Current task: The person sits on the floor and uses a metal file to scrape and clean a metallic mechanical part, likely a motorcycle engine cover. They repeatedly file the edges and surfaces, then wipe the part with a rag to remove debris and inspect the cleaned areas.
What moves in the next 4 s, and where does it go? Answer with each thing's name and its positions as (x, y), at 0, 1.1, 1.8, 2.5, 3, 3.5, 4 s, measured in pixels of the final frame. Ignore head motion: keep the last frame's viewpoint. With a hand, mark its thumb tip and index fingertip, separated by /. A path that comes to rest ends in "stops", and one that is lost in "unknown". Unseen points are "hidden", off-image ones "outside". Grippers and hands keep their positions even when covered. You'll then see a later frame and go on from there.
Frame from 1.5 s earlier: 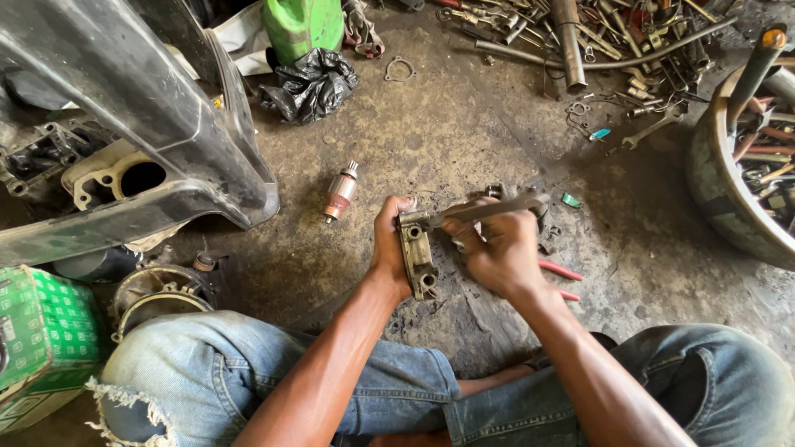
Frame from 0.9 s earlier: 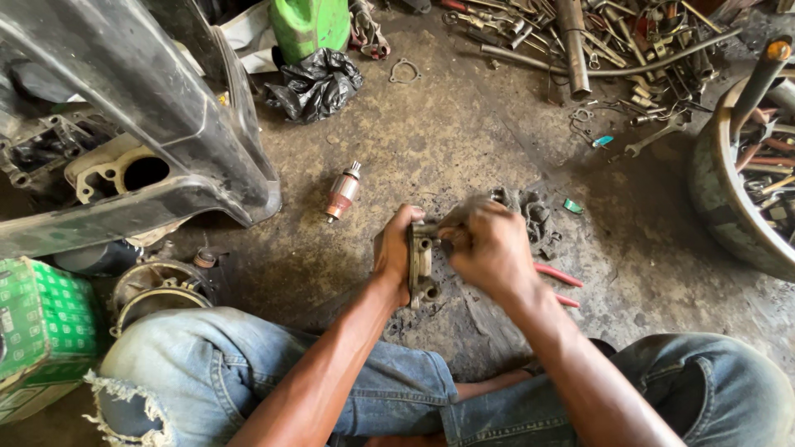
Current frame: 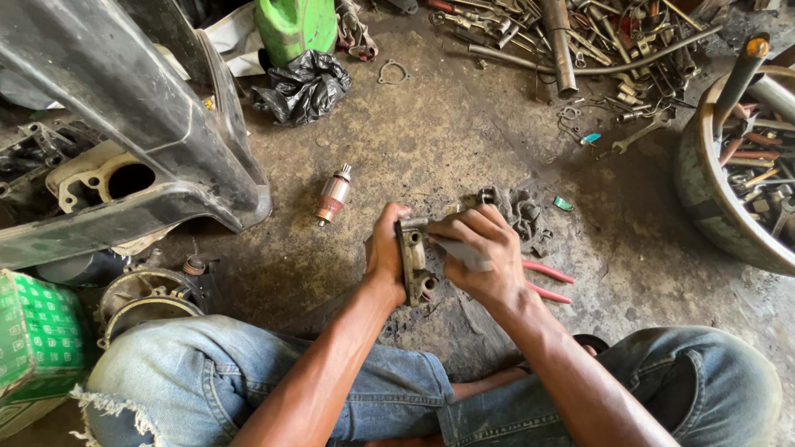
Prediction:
flat metal file blade: (462, 251) (469, 211) (491, 187) (490, 199) (462, 230) (456, 226) (488, 201)
left hand: (401, 210)/(416, 223) (403, 205)/(415, 221) (405, 206)/(414, 224) (381, 201)/(411, 214) (383, 206)/(426, 223) (377, 199)/(418, 216) (384, 200)/(430, 218)
right hand: (456, 242)/(432, 229) (457, 237)/(446, 229) (461, 224)/(452, 218) (448, 223)/(445, 219) (416, 237)/(417, 226) (423, 232)/(422, 220) (439, 223)/(434, 219)

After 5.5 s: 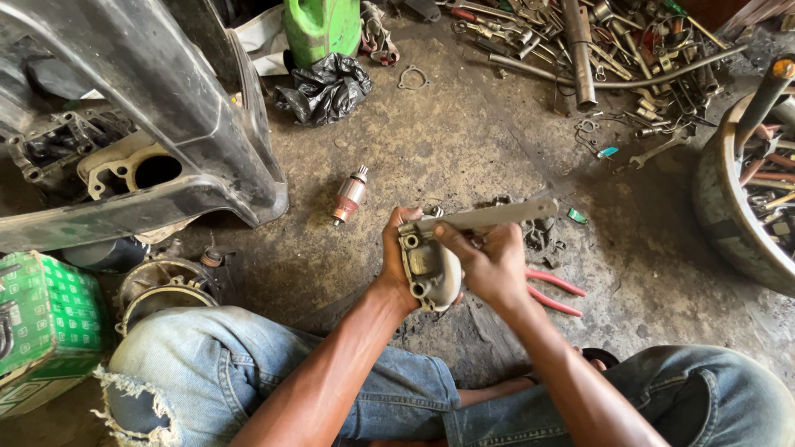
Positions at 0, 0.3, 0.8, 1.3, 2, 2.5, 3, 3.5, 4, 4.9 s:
flat metal file blade: (488, 216) (500, 216) (489, 213) (473, 225) (474, 217) (520, 202) (515, 202) (488, 210) (472, 216) (468, 216)
left hand: (413, 215)/(458, 235) (408, 205)/(456, 226) (412, 208)/(456, 229) (407, 215)/(451, 234) (418, 217)/(444, 228) (412, 211)/(437, 225) (413, 210)/(439, 227) (409, 204)/(424, 221) (395, 208)/(414, 220) (413, 210)/(432, 227)
right hand: (441, 229)/(440, 225) (449, 230)/(448, 222) (443, 236)/(440, 228) (438, 236)/(437, 224) (437, 227)/(437, 218) (461, 214)/(458, 210) (459, 214)/(459, 210) (449, 244)/(444, 239) (437, 248)/(440, 245) (456, 253)/(441, 249)

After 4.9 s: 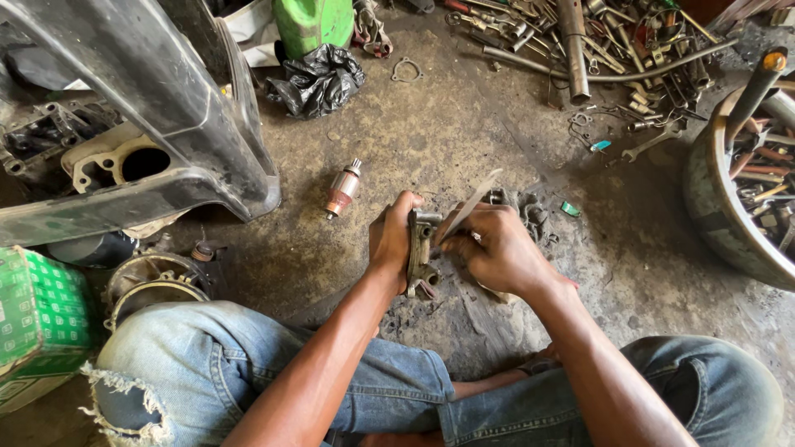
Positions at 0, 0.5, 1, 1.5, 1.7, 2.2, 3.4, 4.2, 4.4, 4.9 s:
silver metal engine cover: (421, 252) (419, 253) (410, 231) (394, 198) (398, 201) (395, 201) (390, 201) (386, 210) (385, 205) (392, 213)
flat metal file blade: (467, 209) (452, 241) (453, 241) (480, 219) (477, 217) (470, 213) (476, 216) (481, 214) (475, 216) (496, 204)
left hand: (412, 202)/(430, 219) (422, 201)/(426, 211) (413, 189)/(404, 181) (415, 201)/(342, 137) (416, 204)/(345, 138) (412, 200)/(340, 140) (404, 198)/(337, 141) (375, 190)/(343, 148) (389, 201)/(338, 152) (373, 176)/(375, 165)
right hand: (454, 246)/(440, 242) (458, 258)/(442, 258) (457, 260)/(441, 262) (450, 236)/(441, 237) (442, 249)/(435, 245) (442, 244)/(437, 243) (442, 245)/(438, 242) (441, 239)/(436, 240) (438, 246)/(434, 251) (453, 233)/(447, 230)

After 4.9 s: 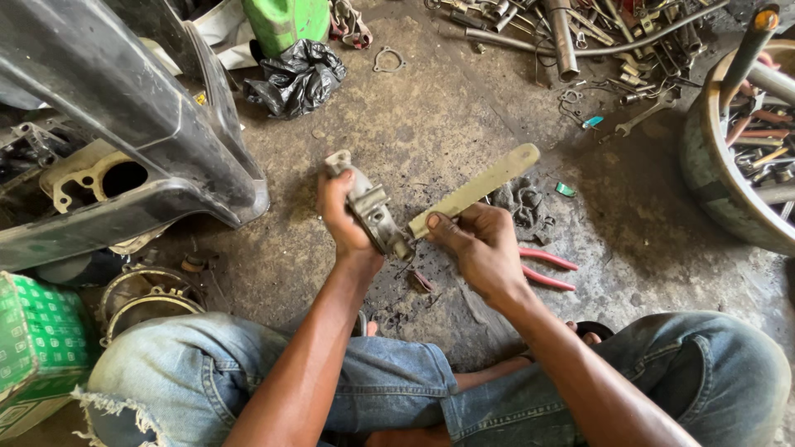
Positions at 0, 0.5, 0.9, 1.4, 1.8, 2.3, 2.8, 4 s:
silver metal engine cover: (370, 209) (399, 239) (394, 241) (394, 243) (394, 247) (385, 230) (374, 216) (357, 218)
flat metal file blade: (475, 190) (424, 215) (434, 211) (442, 214) (430, 227) (486, 181) (517, 174) (453, 221)
left hand: (346, 172)/(349, 161) (383, 187)/(396, 199) (384, 186)/(400, 203) (384, 191)/(405, 212) (384, 193)/(406, 212) (384, 190)/(406, 209) (357, 187)/(401, 192) (295, 200)/(345, 168)
right hand: (434, 223)/(428, 221) (420, 244)/(414, 238) (423, 241)/(408, 238) (426, 242)/(411, 239) (417, 251)/(398, 245) (455, 215)/(446, 209) (462, 205)/(458, 202) (413, 246)/(408, 248)

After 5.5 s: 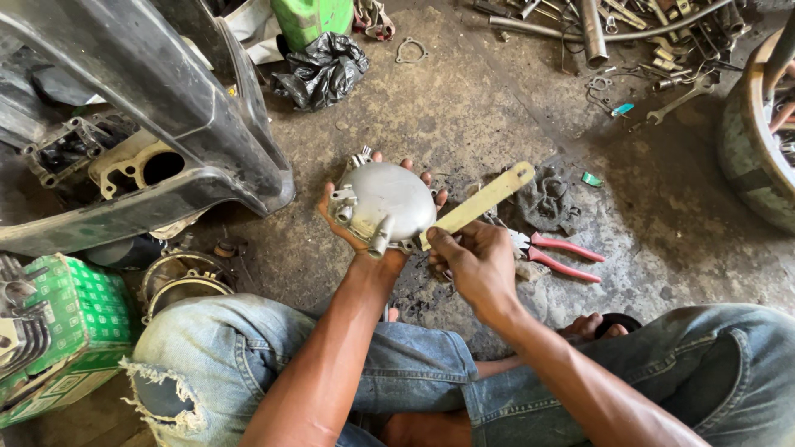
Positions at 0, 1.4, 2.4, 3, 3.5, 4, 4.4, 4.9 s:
flat metal file blade: (479, 204) (555, 197) (509, 255) (585, 209) (596, 200) (509, 244) (557, 210) (525, 171)
dirty beige rag: (520, 261) (520, 261) (490, 243) (489, 252) stops
left hand: (331, 185)/(376, 156) (353, 172)/(374, 166) (349, 179)/(374, 172) (329, 195)/(379, 176) (329, 195)/(380, 179) (327, 194)/(381, 176) (326, 193)/(380, 172) (317, 175)/(380, 159)
right hand: (432, 234)/(430, 232) (542, 195)/(550, 178) (517, 257)/(502, 240) (552, 207)/(552, 209) (558, 215)/(577, 213) (522, 245)/(524, 237) (548, 231)/(540, 221) (496, 191)/(494, 200)

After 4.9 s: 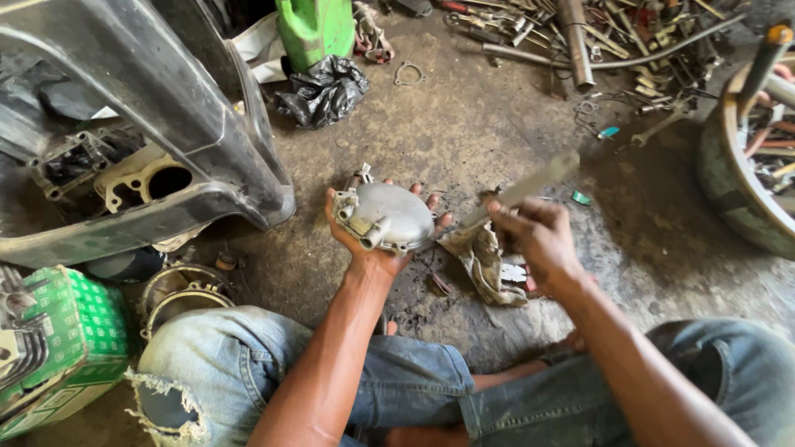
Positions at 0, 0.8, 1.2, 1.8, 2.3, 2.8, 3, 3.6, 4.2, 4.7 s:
silver metal engine cover: (386, 217) (393, 214) (400, 221) (390, 218) (388, 219) (404, 217) (406, 219) (427, 229) (423, 227) (403, 220)
flat metal file blade: (519, 191) (492, 223) (476, 232) (485, 239) (466, 254) (495, 247) (487, 248) (479, 279) (455, 316) (508, 265)
left hand: (324, 192)/(384, 178) (365, 186)/(400, 178) (385, 188)/(413, 182) (366, 186)/(396, 180) (366, 180)/(391, 177) (370, 196)/(422, 193) (374, 194)/(431, 195) (403, 187)/(462, 201) (403, 192)/(450, 197) (339, 189)/(415, 188)
right hand: (492, 209)/(490, 217) (465, 234)/(457, 224) (451, 241)/(443, 241) (454, 242)/(451, 235) (444, 248)/(442, 242) (461, 244)/(461, 234) (456, 251)/(457, 240) (441, 270)/(435, 273) (435, 292)/(432, 284) (464, 261)/(465, 254)

